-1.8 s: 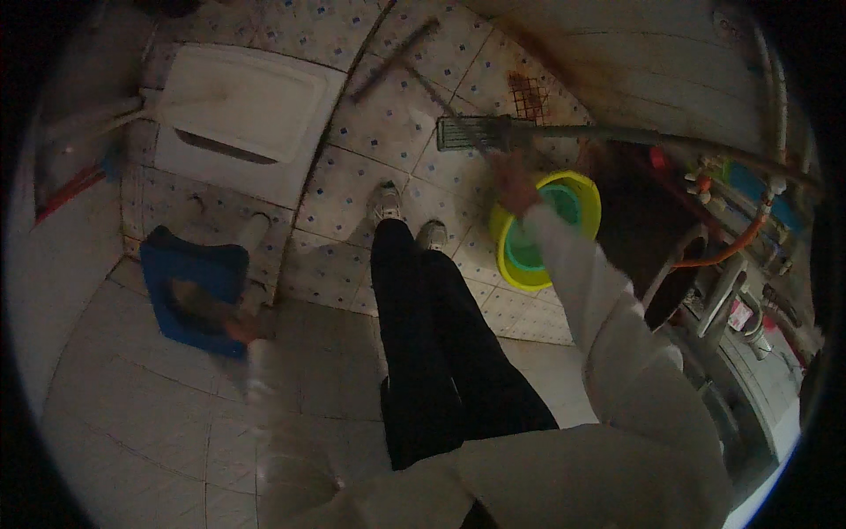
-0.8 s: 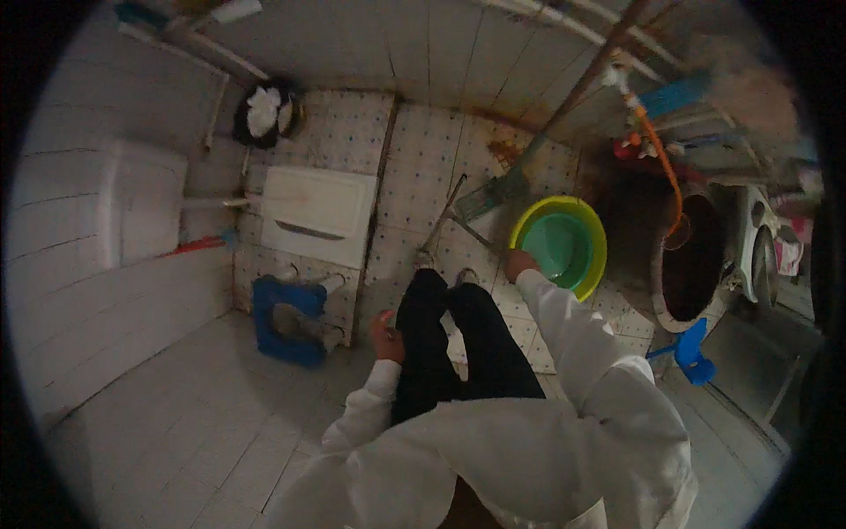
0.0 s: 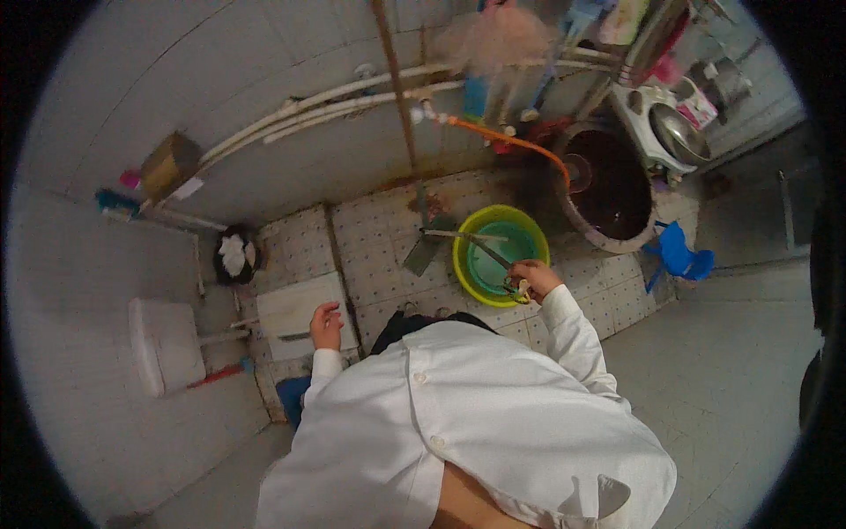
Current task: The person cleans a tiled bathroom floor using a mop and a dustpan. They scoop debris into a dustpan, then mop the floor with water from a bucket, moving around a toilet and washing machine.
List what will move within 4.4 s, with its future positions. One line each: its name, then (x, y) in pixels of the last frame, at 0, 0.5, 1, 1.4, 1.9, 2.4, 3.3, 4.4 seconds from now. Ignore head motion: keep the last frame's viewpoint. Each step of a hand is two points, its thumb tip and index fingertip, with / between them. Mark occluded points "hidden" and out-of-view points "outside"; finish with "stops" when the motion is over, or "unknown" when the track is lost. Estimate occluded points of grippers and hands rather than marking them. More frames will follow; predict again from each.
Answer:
green flat mop with wooden handle: (410, 145) (410, 145) (410, 145) (395, 130) (357, 183) (310, 254) (307, 258) (463, 278)
metal-handled floor squeegee: (489, 251) (543, 200) (528, 197) (535, 210) (544, 230) (558, 259) (521, 261) (502, 282)
left hand: (333, 314)/(335, 305) (348, 258)/(352, 252) (357, 197)/(356, 191) (396, 109)/(372, 104) (360, 156)/(359, 166) (293, 231)/(298, 252) (320, 234)/(325, 242) (470, 274)/(466, 279)
right hand: (510, 268)/(507, 270) (552, 195)/(551, 195) (545, 206)/(541, 208) (552, 219)/(547, 222) (574, 250)/(565, 252) (588, 273)/(580, 274) (558, 257)/(543, 251) (535, 313)/(529, 315)

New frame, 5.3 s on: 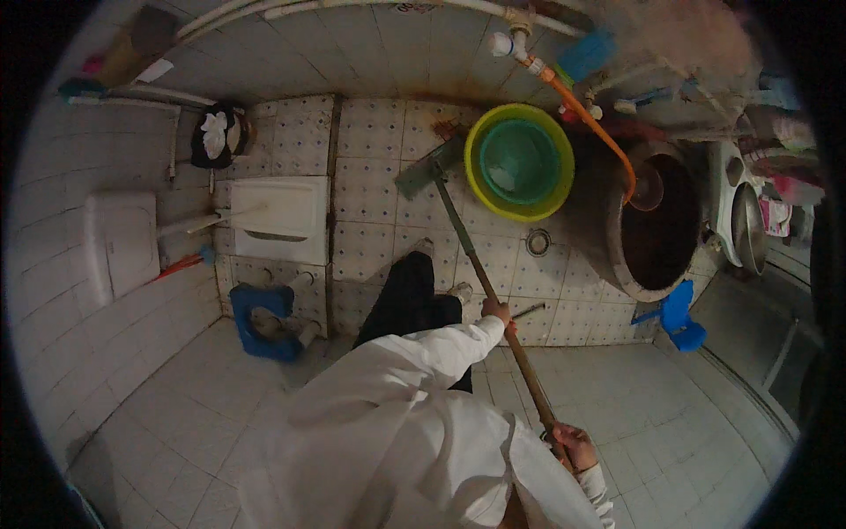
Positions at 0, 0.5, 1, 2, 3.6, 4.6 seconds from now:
green flat mop with wooden handle: (489, 294) (428, 255) (452, 293) (450, 303) (593, 322) (670, 353)
metal-handled floor squeegee: (521, 331) (455, 288) (512, 340) (503, 324) (642, 357) (698, 357)
left hand: (502, 301)/(495, 302) (438, 260)/(437, 261) (462, 283)/(461, 289) (451, 283)/(458, 287) (572, 296)/(572, 298) (650, 326)/(654, 330)
right hand: (557, 430)/(552, 428) (495, 382)/(491, 377) (532, 402)/(529, 398) (542, 385)/(538, 380) (686, 356)/(673, 348) (740, 362)/(733, 360)

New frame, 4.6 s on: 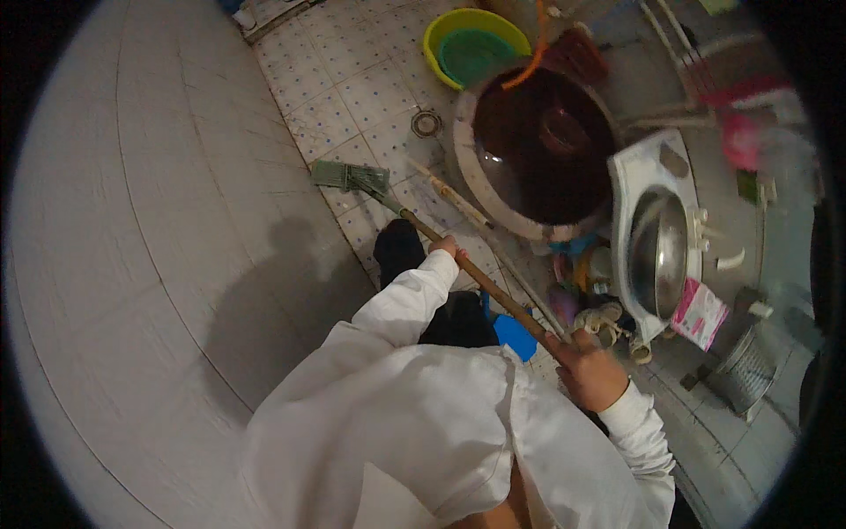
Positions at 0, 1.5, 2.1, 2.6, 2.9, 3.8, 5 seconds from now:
green flat mop with wooden handle: (447, 247) (516, 316) (481, 305) (490, 316) (443, 245) (371, 292) (357, 325)
metal-handled floor squeegee: (489, 246) (542, 342) (526, 357) (535, 373) (518, 319) (393, 251) (365, 266)
orange plastic water ladle: (560, 131) (560, 131) (560, 131) (560, 131) (560, 131) (560, 131) (527, 144)
left hand: (448, 236)/(450, 244) (532, 305)/(532, 311) (491, 283)/(495, 288) (495, 293)/(499, 295) (431, 236)/(437, 240) (365, 299)/(372, 292) (351, 319)/(350, 309)
right hand: (566, 370)/(554, 337) (598, 440)/(601, 424) (577, 419)/(577, 402) (596, 419)/(597, 403) (575, 375)/(568, 352) (524, 163)/(516, 161) (543, 167)/(554, 152)

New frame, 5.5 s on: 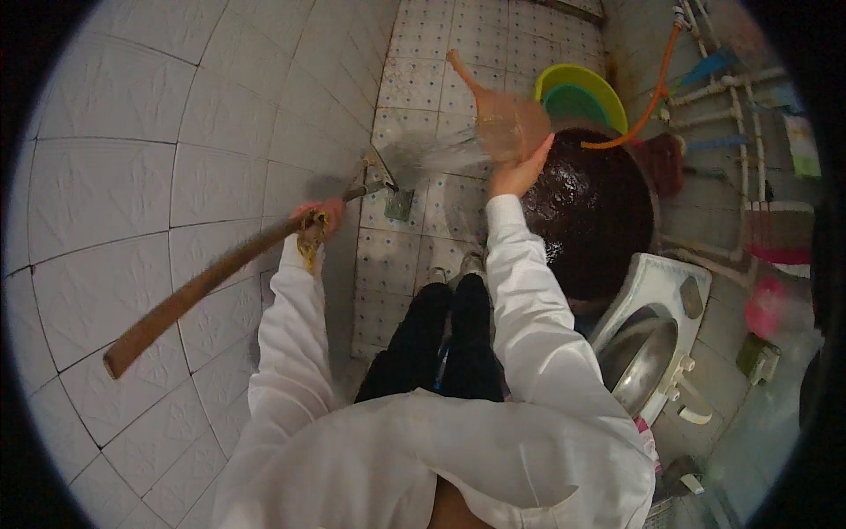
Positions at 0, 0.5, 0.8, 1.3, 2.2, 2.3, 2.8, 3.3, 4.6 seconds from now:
green flat mop with wooden handle: (304, 218) (308, 242) (417, 270) (431, 349) (379, 431) (384, 434) (481, 473) (493, 486) (500, 435)
metal-handled floor squeegee: (346, 192) (350, 201) (402, 218) (430, 316) (378, 363) (395, 363) (488, 420) (490, 458) (498, 408)
orange plastic water ladle: (509, 123) (587, 218) (584, 245) stops
left hand: (314, 220)/(315, 213) (326, 219)/(327, 222) (413, 246)/(420, 247) (449, 321)/(446, 317) (392, 373)/(401, 371) (410, 373)/(422, 373) (508, 430)/(501, 441) (509, 477)/(509, 481) (517, 426)/(515, 428)
right hand: (509, 153)/(551, 139) (581, 227)/(602, 228) (473, 313)/(459, 285) (467, 479)/(468, 453) (424, 517)/(425, 507) (437, 522)/(436, 509) outside outside outside

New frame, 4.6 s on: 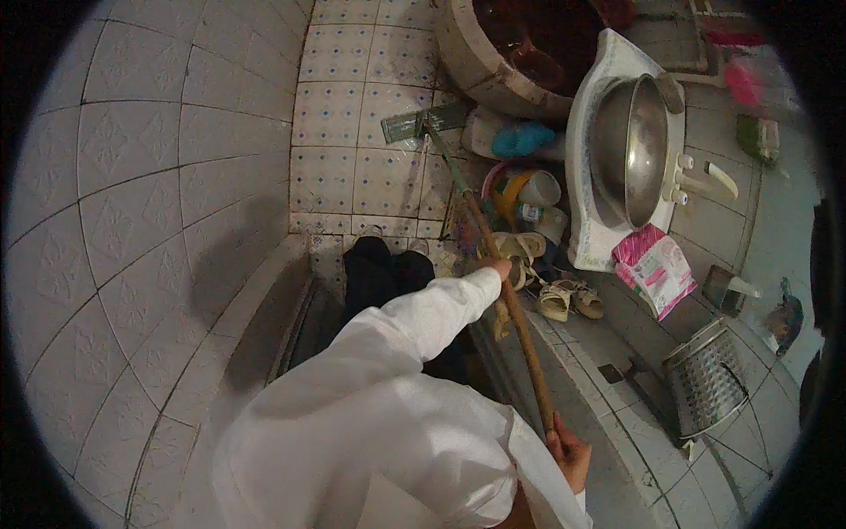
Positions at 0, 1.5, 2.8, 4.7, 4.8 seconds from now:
green flat mop with wooden handle: (492, 251) (464, 319) (417, 293) (398, 61) (397, 58)
metal-handled floor squeegee: (476, 238) (456, 295) (400, 270) (391, 76) (390, 73)
left hand: (505, 258)/(502, 265) (498, 327)/(492, 337) (456, 285)/(458, 289) (435, 91)/(435, 95) (436, 87)/(435, 92)
right hand: (551, 429)/(555, 413) (557, 511)/(557, 500) (547, 457)/(546, 437) (524, 143)/(514, 144) (524, 132)/(513, 134)

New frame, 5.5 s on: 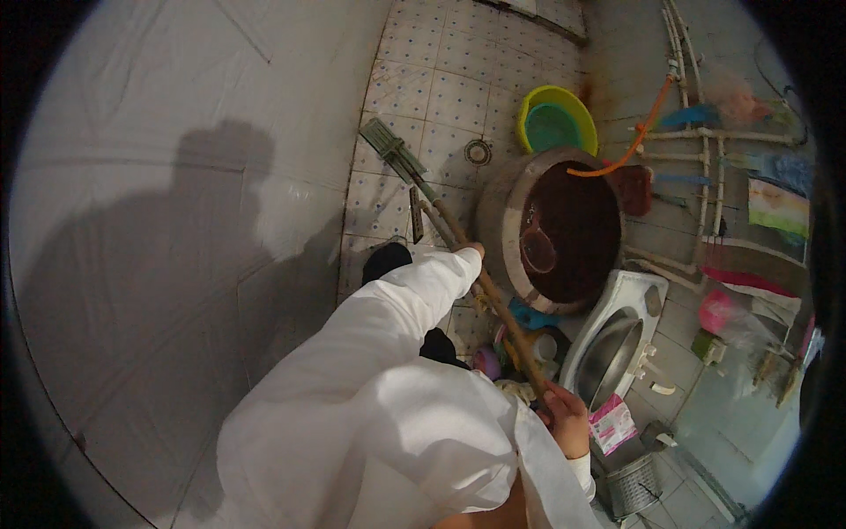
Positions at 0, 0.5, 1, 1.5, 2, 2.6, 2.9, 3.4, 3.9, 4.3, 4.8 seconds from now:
green flat mop with wooden handle: (467, 249) (460, 196) (484, 216) (491, 163) (469, 6) (463, 21) (486, 62) (516, 149) (560, 86) (544, 3) (551, 61)
metal-handled floor squeegee: (442, 229) (429, 184) (453, 212) (448, 145) (427, 17) (435, 37) (454, 83) (472, 150) (510, 101) (513, 16) (521, 80)
left hand: (479, 252)/(476, 254) (465, 204)/(460, 207) (489, 236)/(487, 241) (493, 179)/(482, 187) (463, 36)/(456, 37) (444, 59)/(442, 60) (463, 104)/(461, 106) (484, 181)/(482, 182) (535, 130)/(527, 129) (526, 35)/(523, 36) (524, 101)/(519, 102)
right hand: (549, 394)/(545, 381) (546, 329)/(533, 326) (559, 370)/(535, 359) (603, 320)/(585, 295) (524, 16)/(526, 27) (519, 10)/(516, 21) (585, 72)/(573, 88) (649, 220)/(630, 241) (708, 141)/(686, 166) outside/(593, 5) (614, 36)/(607, 47)

